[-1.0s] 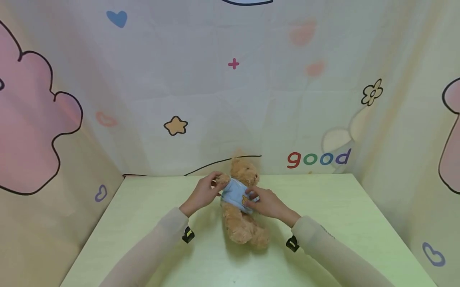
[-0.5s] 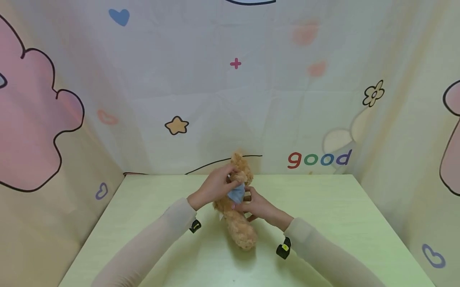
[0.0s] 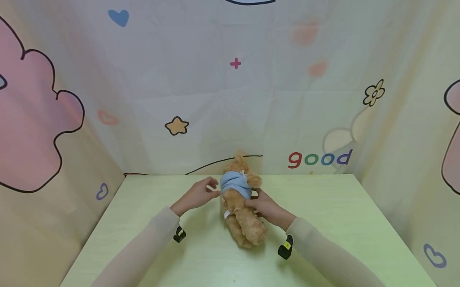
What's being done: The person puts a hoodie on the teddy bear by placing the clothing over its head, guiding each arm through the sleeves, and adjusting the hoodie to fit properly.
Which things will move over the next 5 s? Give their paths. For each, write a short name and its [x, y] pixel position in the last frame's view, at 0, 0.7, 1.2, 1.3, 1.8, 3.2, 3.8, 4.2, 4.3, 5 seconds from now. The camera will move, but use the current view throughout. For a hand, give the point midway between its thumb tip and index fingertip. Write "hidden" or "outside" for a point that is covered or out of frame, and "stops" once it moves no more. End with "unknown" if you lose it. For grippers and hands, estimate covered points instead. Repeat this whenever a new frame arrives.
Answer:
light blue toy hoodie: [236, 183] [243, 182] [246, 184] [246, 185] [243, 188] [240, 197] stops
left hand: [225, 187] [230, 197] [240, 191] [240, 191] [240, 195] [234, 202] [238, 195] stops
right hand: [246, 191] [259, 202] [258, 191] [257, 193] [252, 198] [249, 205] [247, 195] [247, 197] [248, 198] [248, 191]

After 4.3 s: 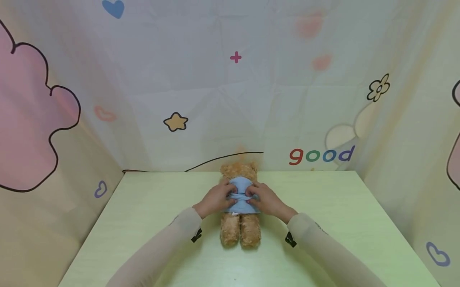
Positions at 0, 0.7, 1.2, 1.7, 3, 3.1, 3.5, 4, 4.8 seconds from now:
tan teddy bear: [240, 203] [240, 203] [241, 201] [242, 201] [239, 189] [242, 188] [246, 189] [244, 196] hidden
light blue toy hoodie: [242, 195] [241, 195] [241, 189] [242, 189] [245, 185] [245, 185] [246, 184] [244, 190] hidden
left hand: [239, 194] [238, 190] [229, 187] [227, 187] [240, 168] [236, 169] [236, 191] [233, 195] unknown
right hand: [249, 195] [248, 189] [258, 187] [262, 190] [251, 182] [254, 181] [261, 180] [260, 184] unknown

